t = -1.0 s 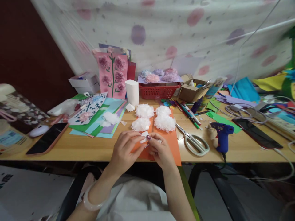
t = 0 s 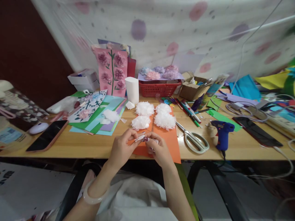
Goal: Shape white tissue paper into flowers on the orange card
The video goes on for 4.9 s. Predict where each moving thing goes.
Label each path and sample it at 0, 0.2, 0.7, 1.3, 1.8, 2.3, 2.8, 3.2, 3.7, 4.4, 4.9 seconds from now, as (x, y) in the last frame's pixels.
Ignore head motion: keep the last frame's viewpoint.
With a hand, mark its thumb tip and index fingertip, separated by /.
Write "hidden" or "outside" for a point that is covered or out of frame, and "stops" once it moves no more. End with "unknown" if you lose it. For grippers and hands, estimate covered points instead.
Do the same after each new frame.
left hand: (141, 139)/(136, 142) (141, 138)/(135, 141) (138, 139)/(141, 137) (138, 140)/(137, 143) (136, 139)/(145, 136) (138, 139)/(145, 136) (137, 140)/(145, 136) (134, 131)/(135, 130) (134, 136)/(142, 136) (140, 137)/(142, 134) (128, 131)/(133, 129)

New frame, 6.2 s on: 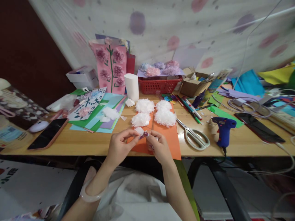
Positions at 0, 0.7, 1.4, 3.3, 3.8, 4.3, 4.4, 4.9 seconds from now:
left hand: (139, 137)/(139, 137) (142, 137)/(137, 138) (133, 129)/(129, 128) unknown
right hand: (144, 132)/(143, 139) (144, 133)/(142, 139) (144, 134)/(144, 138) (153, 127)/(149, 134) (154, 127)/(150, 135) (160, 122)/(154, 127) (161, 121)/(154, 126) (157, 123)/(155, 127)

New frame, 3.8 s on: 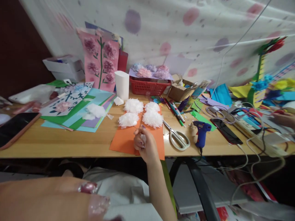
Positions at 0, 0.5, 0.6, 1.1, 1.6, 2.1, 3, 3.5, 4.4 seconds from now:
right hand: (141, 127)/(137, 135) (148, 122)/(141, 127) (148, 122)/(141, 127) (145, 123)/(142, 127) (140, 129)/(138, 126) (139, 131)/(138, 127) (140, 128)/(137, 127) (135, 130)/(133, 135) (139, 129)/(139, 135)

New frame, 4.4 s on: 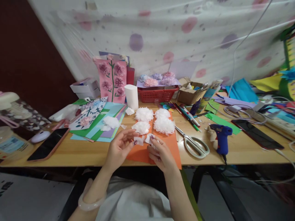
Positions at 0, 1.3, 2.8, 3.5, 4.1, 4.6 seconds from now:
white tissue paper piece: (145, 139) (146, 137) (147, 135) (145, 140) (146, 140) (145, 149)
left hand: (137, 142)/(135, 132) (134, 139)/(134, 138) (133, 136)/(132, 135) (115, 121)/(114, 117) (144, 141)/(137, 141) (147, 143)/(142, 152)
right hand: (151, 138)/(152, 143) (150, 137)/(151, 145) (150, 136)/(152, 147) (148, 139)/(152, 146) (149, 138)/(151, 147) (145, 148)/(143, 154)

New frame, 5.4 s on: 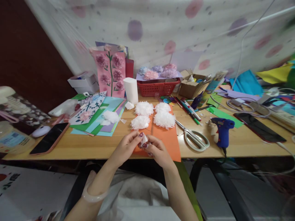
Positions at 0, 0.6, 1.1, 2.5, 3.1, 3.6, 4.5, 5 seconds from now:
left hand: (144, 134)/(141, 144) (139, 142)/(146, 137) (139, 142)/(142, 138) (108, 111)/(106, 109) (151, 138)/(154, 136) (147, 136)/(149, 137) (143, 135)/(140, 135) (139, 137)/(136, 140)
right hand: (143, 145)/(145, 148) (145, 142)/(145, 144) (146, 142)/(148, 144) (151, 129)/(151, 132) (157, 125)/(149, 126) (156, 125)/(151, 127) (145, 133)/(147, 137) (143, 135)/(145, 138)

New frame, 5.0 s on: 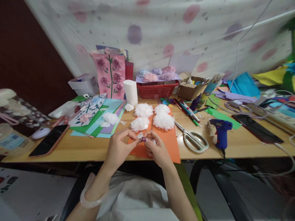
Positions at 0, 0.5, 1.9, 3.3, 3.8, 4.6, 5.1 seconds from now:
left hand: (139, 138)/(136, 141) (139, 139)/(135, 143) (135, 137)/(137, 133) (109, 122)/(107, 119) (143, 142)/(146, 133) (137, 139)/(142, 137) (133, 133)/(133, 130)

